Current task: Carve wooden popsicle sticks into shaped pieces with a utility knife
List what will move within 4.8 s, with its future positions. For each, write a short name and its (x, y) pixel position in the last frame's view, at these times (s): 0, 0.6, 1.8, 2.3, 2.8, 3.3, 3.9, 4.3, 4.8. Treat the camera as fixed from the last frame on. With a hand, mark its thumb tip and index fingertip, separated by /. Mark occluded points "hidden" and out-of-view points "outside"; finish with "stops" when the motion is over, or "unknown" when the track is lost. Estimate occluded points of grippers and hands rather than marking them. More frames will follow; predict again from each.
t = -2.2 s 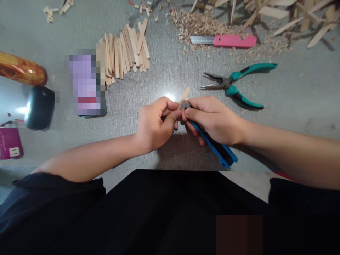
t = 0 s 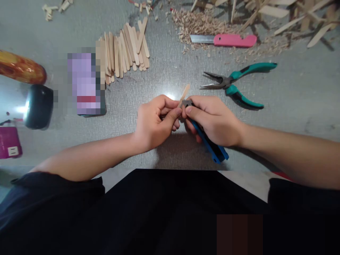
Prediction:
left hand: (186, 108)/(179, 111) (192, 107)/(180, 111) (190, 103)/(179, 107) (186, 110)/(182, 113) (194, 109)/(180, 112) (194, 105)/(180, 108) (189, 108)/(181, 111) (192, 109)/(181, 113) (194, 108)/(179, 110)

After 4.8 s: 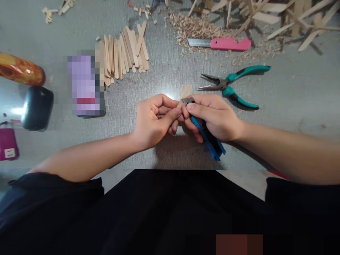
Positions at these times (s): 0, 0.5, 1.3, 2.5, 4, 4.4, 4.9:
left hand: (192, 109)/(178, 111) (189, 107)/(178, 110) (190, 114)/(181, 117) (193, 108)/(178, 110) stops
right hand: (182, 105)/(190, 118) (178, 105)/(188, 116) (184, 110)/(188, 120) (180, 107)/(188, 118) (181, 103)/(187, 113) (177, 110)/(182, 118) (179, 111)/(182, 120)

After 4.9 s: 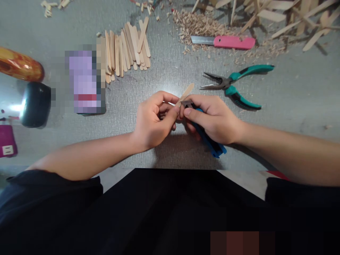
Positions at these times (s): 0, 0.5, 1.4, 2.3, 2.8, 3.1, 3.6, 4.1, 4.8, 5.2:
left hand: (190, 105)/(179, 106) (189, 106)/(181, 105) (187, 108)/(181, 112) (194, 107)/(180, 111) (193, 105)/(180, 109) (193, 105)/(180, 110) (191, 103)/(179, 108) (192, 108)/(180, 112) (197, 107)/(180, 113) (194, 109)/(180, 112)

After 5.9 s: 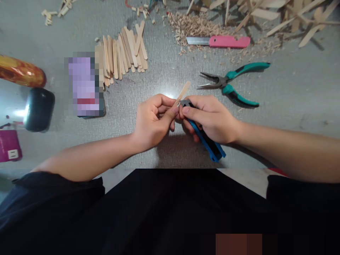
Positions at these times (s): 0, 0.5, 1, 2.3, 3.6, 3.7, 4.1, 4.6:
left hand: (190, 106)/(178, 109) (191, 109)/(177, 112) (189, 105)/(178, 108) (189, 104)/(177, 108) (185, 109)/(178, 114) (185, 110)/(177, 114) (186, 112)/(177, 115) (195, 110)/(176, 114)
right hand: (177, 110)/(184, 119) (176, 114)/(185, 123) (176, 107)/(186, 118) (177, 108)/(185, 116) (180, 111)/(189, 118) (181, 111)/(189, 119) (176, 113)/(191, 121) (177, 111)/(187, 121)

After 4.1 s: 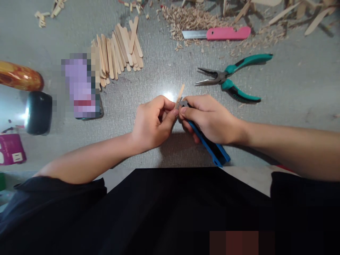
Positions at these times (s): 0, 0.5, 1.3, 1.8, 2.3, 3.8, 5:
blue utility knife: (203, 135) (205, 131) (202, 127) (201, 130) (205, 133) (201, 129) (203, 127)
left hand: (184, 111)/(175, 114) (191, 109)/(174, 112) (186, 104)/(172, 110) (182, 107)/(174, 112) (185, 115)/(175, 118) (186, 108)/(175, 112) (190, 111)/(173, 114)
right hand: (174, 112)/(189, 120) (174, 110)/(185, 119) (174, 106)/(183, 115) (176, 107)/(183, 116) (179, 110)/(186, 119) (176, 104)/(182, 116) (176, 103)/(184, 115)

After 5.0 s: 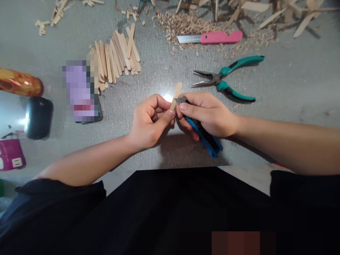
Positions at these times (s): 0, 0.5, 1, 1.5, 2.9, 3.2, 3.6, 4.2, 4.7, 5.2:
left hand: (186, 113)/(170, 115) (185, 109)/(170, 113) (179, 105)/(173, 105) (183, 106)/(175, 112) (181, 105)/(173, 111) (180, 108)/(174, 112) (185, 110)/(173, 116) (184, 106)/(172, 111) (182, 107)/(173, 111) (183, 110)/(173, 113)

